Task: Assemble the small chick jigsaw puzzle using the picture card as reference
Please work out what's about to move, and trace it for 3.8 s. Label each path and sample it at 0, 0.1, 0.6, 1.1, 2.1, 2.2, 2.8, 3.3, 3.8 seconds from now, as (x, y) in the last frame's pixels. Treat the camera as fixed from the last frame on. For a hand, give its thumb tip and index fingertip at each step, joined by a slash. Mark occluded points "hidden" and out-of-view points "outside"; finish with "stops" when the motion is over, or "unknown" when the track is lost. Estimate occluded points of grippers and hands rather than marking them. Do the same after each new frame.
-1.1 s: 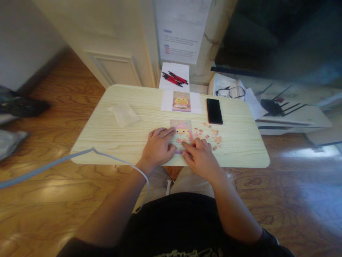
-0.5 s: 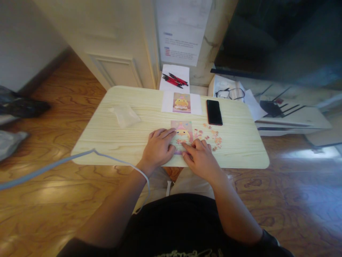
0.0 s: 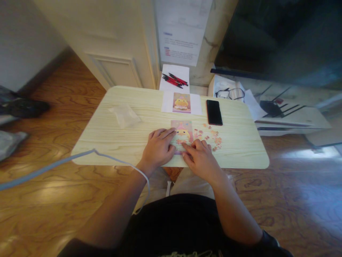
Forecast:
small pink and yellow jigsaw piece: hidden hidden hidden hidden (220, 148) (222, 147) (219, 139) (186, 135) (183, 134)
left hand: (172, 145)/(178, 133) (172, 145)/(178, 132) (172, 145)/(179, 132) (190, 151)/(194, 139) (211, 165)/(213, 152) (211, 165)/(212, 152) (186, 154)/(188, 152) (178, 160)/(184, 154) (175, 154)/(178, 152)
right hand: (184, 155)/(182, 144) (184, 155)/(182, 144) (185, 155)/(182, 144) (219, 148)/(213, 142) (227, 153)/(219, 148) (227, 150)/(221, 145) (223, 140)/(220, 139) (191, 137)/(185, 136) (188, 137)/(183, 137)

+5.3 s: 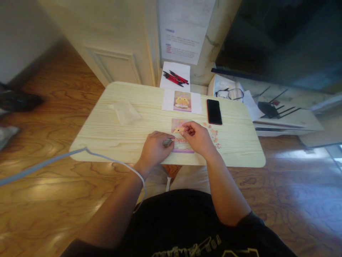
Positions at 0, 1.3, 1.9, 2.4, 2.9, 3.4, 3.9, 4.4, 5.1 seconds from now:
small pink and yellow jigsaw piece: (182, 129) (176, 135) (176, 135) (176, 135) (184, 132) (184, 132) (180, 139) (182, 139) hidden
right hand: (182, 132)/(182, 127) (178, 139)/(174, 135) (180, 137)/(178, 137) (180, 138)/(178, 138) (187, 136)/(185, 135) (187, 136)/(184, 135) (183, 141)/(181, 140) (185, 140)/(183, 139) (221, 139)/(218, 138)

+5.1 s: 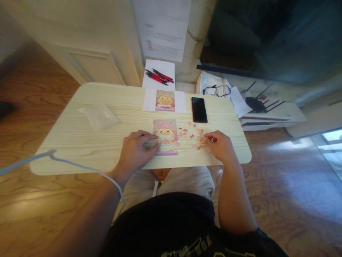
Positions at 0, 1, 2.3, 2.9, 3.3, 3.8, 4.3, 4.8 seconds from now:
left hand: (157, 144)/(156, 139) (187, 151)/(187, 138) (193, 155)/(192, 145) (196, 160)/(196, 148) (197, 161)/(197, 150) (196, 162)/(196, 149) (182, 158)/(182, 151) (170, 159)/(174, 155)
right hand: (206, 139)/(203, 138) (206, 148)/(203, 142) (206, 144)/(201, 141) (207, 143)/(206, 141) (207, 144)/(205, 142) (204, 146)/(203, 144) (204, 147)/(202, 146) (201, 146)/(199, 144)

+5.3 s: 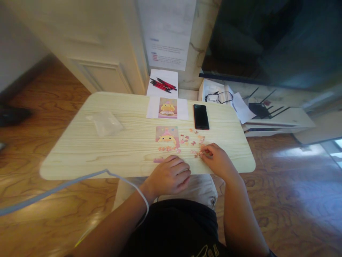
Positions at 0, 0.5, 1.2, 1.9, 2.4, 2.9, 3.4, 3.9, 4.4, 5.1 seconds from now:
left hand: (188, 178)/(191, 175) (190, 183)/(194, 173) (190, 182)/(193, 172) (197, 171)/(199, 160) (193, 164)/(194, 154) (195, 166)/(195, 155) (196, 165)/(195, 155) (195, 170)/(195, 161) (196, 173)/(195, 166) (196, 175)/(196, 166)
right hand: (202, 154)/(201, 151) (198, 155)/(201, 149) (202, 154)/(201, 149) (201, 157)/(200, 143) (200, 158)/(202, 139) (201, 157)/(203, 142) (201, 156)/(204, 146) (201, 143)/(200, 144) (198, 144)/(200, 147) (207, 144)/(201, 142)

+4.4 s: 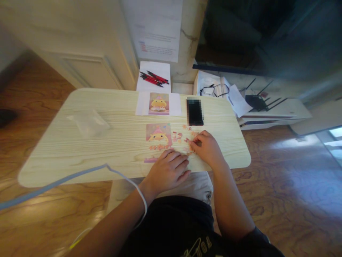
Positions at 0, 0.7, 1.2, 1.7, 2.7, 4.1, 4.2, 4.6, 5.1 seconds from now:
small peach jigsaw piece: hidden (196, 141) (191, 142) (190, 141) (192, 142) (189, 137) (185, 138) (177, 140) (164, 143)
left hand: (189, 172)/(189, 165) (189, 174)/(190, 165) (190, 175)/(190, 164) (189, 171)/(189, 160) (159, 163)/(161, 159) (150, 159)/(153, 154) (147, 157)/(151, 153) (142, 155)/(147, 152) (147, 157)/(153, 151)
right hand: (192, 141)/(194, 144) (201, 142)/(195, 140) (193, 145)/(191, 141) (194, 144)/(191, 140) (195, 144)/(194, 145) (190, 141)/(189, 139) (187, 141)/(186, 140) (184, 143)/(176, 139) (168, 148)/(164, 143)

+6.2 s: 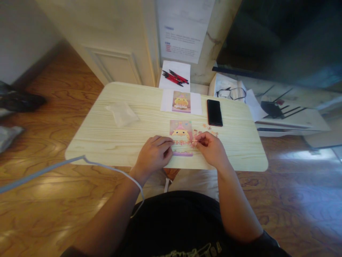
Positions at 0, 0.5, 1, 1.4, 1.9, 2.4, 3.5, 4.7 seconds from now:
small peach jigsaw piece: (195, 141) (198, 148) hidden hidden hidden hidden hidden hidden
left hand: (170, 149)/(175, 145) (170, 149)/(175, 145) (178, 151)/(180, 142) (189, 157)/(191, 149) (194, 159)/(197, 151) (194, 158)/(198, 149) (200, 162)/(203, 152) (187, 155)/(191, 149)
right hand: (194, 143)/(196, 141) (200, 148)/(199, 149) (205, 147)/(202, 142) (212, 149)/(211, 144) (217, 150)/(215, 147) (223, 149)/(217, 146) (224, 144)/(217, 136) (207, 140)/(206, 136)

